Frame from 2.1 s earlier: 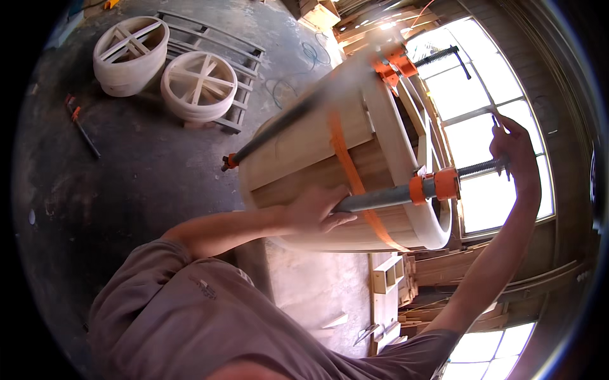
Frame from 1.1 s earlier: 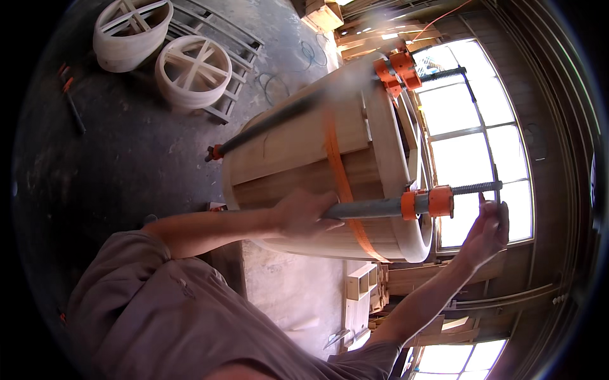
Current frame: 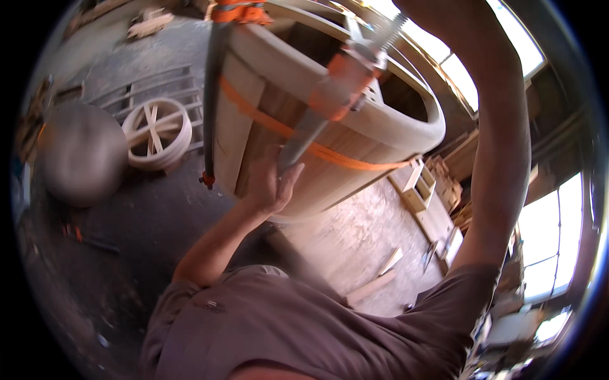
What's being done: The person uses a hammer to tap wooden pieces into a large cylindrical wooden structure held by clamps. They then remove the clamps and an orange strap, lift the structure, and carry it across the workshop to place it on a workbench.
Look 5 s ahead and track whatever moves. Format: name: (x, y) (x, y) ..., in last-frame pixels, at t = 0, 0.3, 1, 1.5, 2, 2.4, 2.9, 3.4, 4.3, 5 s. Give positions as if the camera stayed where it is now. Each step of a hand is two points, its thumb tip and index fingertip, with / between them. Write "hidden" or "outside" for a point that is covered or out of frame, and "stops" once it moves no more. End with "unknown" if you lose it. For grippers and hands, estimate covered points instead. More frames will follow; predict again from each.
tapered wooden wedge: (391, 260) (391, 260) (391, 260) (391, 260) (391, 260) (385, 249) (385, 260) (383, 215) (385, 258) (387, 259)
orange-handled claw hammer: hidden hidden (414, 318) (414, 318) (414, 318) (404, 317) (392, 316) (379, 314) (379, 291) (367, 305)
pipe clamp with orange jaws: (306, 133) (296, 136) (287, 126) (275, 120) (288, 149) stops
left hand: (298, 164)/(291, 155) (285, 163)/(276, 162) (273, 152)/(266, 156) (272, 140)/(262, 156) (228, 191)/(217, 176) (360, 265)/(356, 247) (362, 253)/(380, 242) (390, 245)/(389, 247) (398, 252)/(399, 241) (402, 249)/(400, 241)
right hand: outside (388, 7)/outside outside outside (380, 257)/(382, 260) (380, 267)/(373, 269) (371, 297)/(368, 295) (371, 305)/(367, 302) (355, 303)/(353, 295) (350, 292)/(343, 294)

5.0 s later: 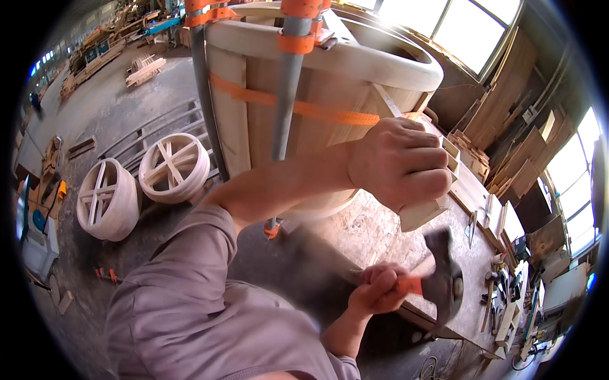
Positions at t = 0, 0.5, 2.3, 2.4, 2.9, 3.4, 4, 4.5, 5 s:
tapered wooden wedge: (417, 204) (442, 202) (366, 203) (358, 203) (325, 199) (458, 104) (419, 64) (421, 64) (437, 63)
orange-handled claw hammer: (414, 284) (419, 274) (381, 331) (365, 328) (345, 312) (464, 252) (550, 91) (518, 79) (478, 63)
left hand: (433, 193)/(426, 179) (445, 183)/(442, 176) (397, 186)/(387, 176) (394, 191)/(385, 178) (374, 196)/(362, 177) (447, 115)/(443, 65) (391, 92)/(381, 60) (398, 93)/(393, 62) (416, 86)/(410, 74)
right hand: (390, 268)/(384, 274) (400, 260)/(395, 266) (360, 294)/(361, 299) (358, 293)/(358, 298) (342, 279)/(338, 284) (455, 255)/(451, 256) (512, 77)/(507, 77) (490, 51)/(487, 55) (487, 75)/(489, 90)

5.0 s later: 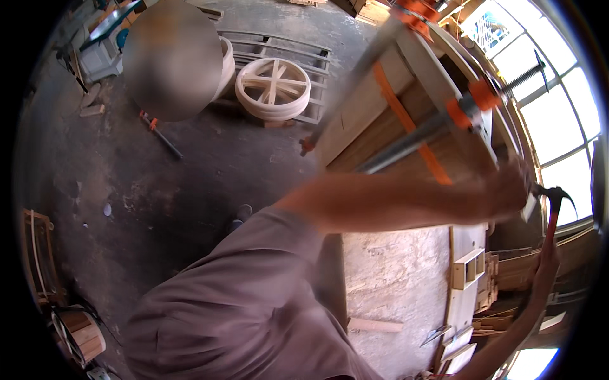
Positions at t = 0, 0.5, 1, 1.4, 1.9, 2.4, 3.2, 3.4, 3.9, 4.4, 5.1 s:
tapered wooden wedge: (526, 201) (369, 189) (305, 82) (331, 48) (322, 17) (329, 13) (338, 5) (341, 5) (349, 7) (355, 5) (363, 2)
orange-handled claw hammer: (552, 223) (417, 365) (313, 273) (246, 166) (233, 35) (250, 39) (280, 15) (281, 17) (291, 11) (291, 19) (289, 13)
left hand: (501, 201)/(505, 190) (378, 178)/(408, 157) (331, 82)/(342, 67) (346, 51)/(348, 40) (337, 18)/(342, 20) (341, 13)/(348, 14) (351, 7)/(354, 8) (354, 7)/(357, 8) (354, 9)/(365, 9) (364, 5)/(370, 10) (373, 6)/outside
right hand: (549, 239)/(541, 250) (416, 344)/(411, 334) (307, 254)/(300, 257) (250, 149)/(248, 162) (255, 48)/(258, 49) (271, 45)/(267, 51) (294, 27)/(290, 30) (297, 28)/(292, 33) (305, 23)/(302, 28) (304, 32)/(304, 34) (301, 20)/(298, 24)

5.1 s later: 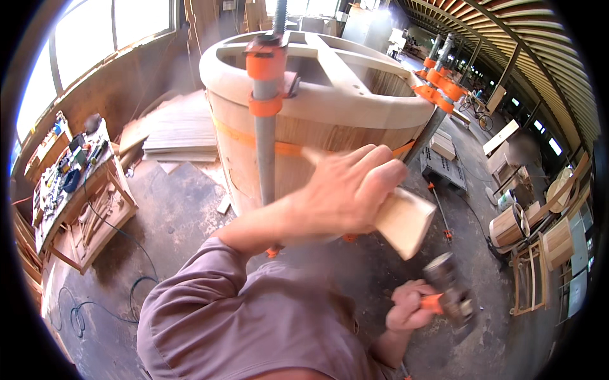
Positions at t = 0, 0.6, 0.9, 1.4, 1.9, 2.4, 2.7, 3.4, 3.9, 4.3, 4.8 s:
tapered wooden wedge: (395, 217) (374, 90) (375, 88) (371, 86) (380, 106) (409, 236) (418, 249) (454, 205) (457, 208) (457, 214) (451, 219)
orange-handled claw hammer: (433, 303) (492, 110) (517, 88) (511, 105) (467, 172) (393, 262) (406, 254) (445, 272) (449, 269) (454, 285) (448, 276)
left hand: (393, 187)/(396, 171) (350, 130)/(341, 81) (329, 134)/(336, 78) (330, 135)/(333, 80) (349, 108)/(365, 86) (397, 250)/(402, 227) (417, 240)/(432, 222) (456, 192)/(454, 186) (458, 190)/(451, 188) (457, 192)/(445, 190) (454, 192)/(440, 193)
right hand: (415, 291)/(415, 290) (504, 124)/(490, 114) (493, 53)/(485, 66) (462, 82)/(463, 94) (462, 187)/(451, 192) (391, 262)/(384, 266) (397, 258)/(391, 254) (436, 273)/(434, 265) (437, 269)/(430, 269) (441, 281)/(436, 276) (433, 274)/(430, 271)

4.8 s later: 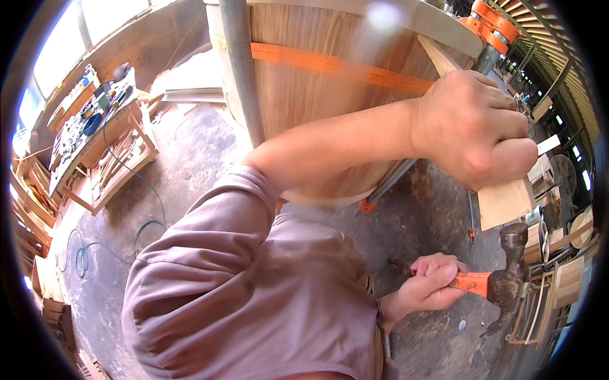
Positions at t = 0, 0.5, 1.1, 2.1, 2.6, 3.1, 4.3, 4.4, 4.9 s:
tapered wooden wedge: (501, 195) (501, 194) (491, 198) (491, 190) (501, 189) (512, 190) (429, 206) (435, 196) (429, 179)
orange-handled claw hammer: (473, 283) (465, 286) (462, 285) (456, 296) (474, 300) (490, 303) (460, 186) (458, 175) (449, 166)
pipe clamp with orange jaws: (398, 173) (398, 173) (398, 173) (398, 173) (398, 173) (398, 173) (398, 173) (398, 173) (466, 98)
left hand: (510, 155)/(492, 148) (508, 152)/(489, 147) (503, 155)/(481, 150) (496, 157)/(494, 150) (505, 155)/(499, 149) (512, 153)/(502, 149) (448, 203)/(452, 185) (446, 191)/(451, 174) (436, 178)/(445, 164)
right hand: (455, 274)/(451, 269) (446, 273)/(443, 269) (448, 273)/(447, 270) (445, 274)/(444, 269) (462, 281)/(465, 271) (477, 268)/(474, 263) (536, 95)/(529, 72) (514, 24)/(507, 5) (510, 3)/outside

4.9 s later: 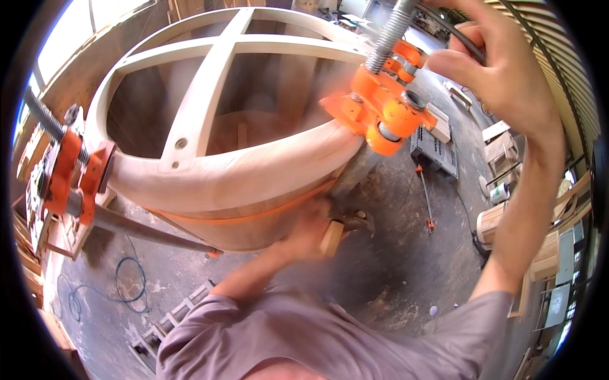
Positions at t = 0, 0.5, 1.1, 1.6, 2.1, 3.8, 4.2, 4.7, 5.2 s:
tapered wooden wedge: (331, 237) (330, 227) (345, 219) (221, 268) (192, 246) (281, 307) (267, 290) (291, 257) (294, 256)
orange-handled claw hammer: (354, 221) (337, 201) (351, 198) (205, 241) (179, 223) (371, 266) (365, 295) (366, 324) (358, 334)
pipe clamp with orange jaws: (360, 169) (352, 165) (358, 156) (333, 193) stops
pipe clamp with orange jaws: (133, 228) (133, 228) (133, 228) (124, 239) (155, 191) (161, 281) stops
left hand: (339, 235)/(350, 220) (344, 222)/(339, 214) (348, 227)/(343, 211) (225, 263)/(206, 249) (204, 248)/(178, 227) (297, 302)/(281, 299) (312, 306)/(308, 316) (353, 291)/(338, 296) (354, 290)/(340, 295)
right hand: (435, 42)/(432, 17) outside outside unknown

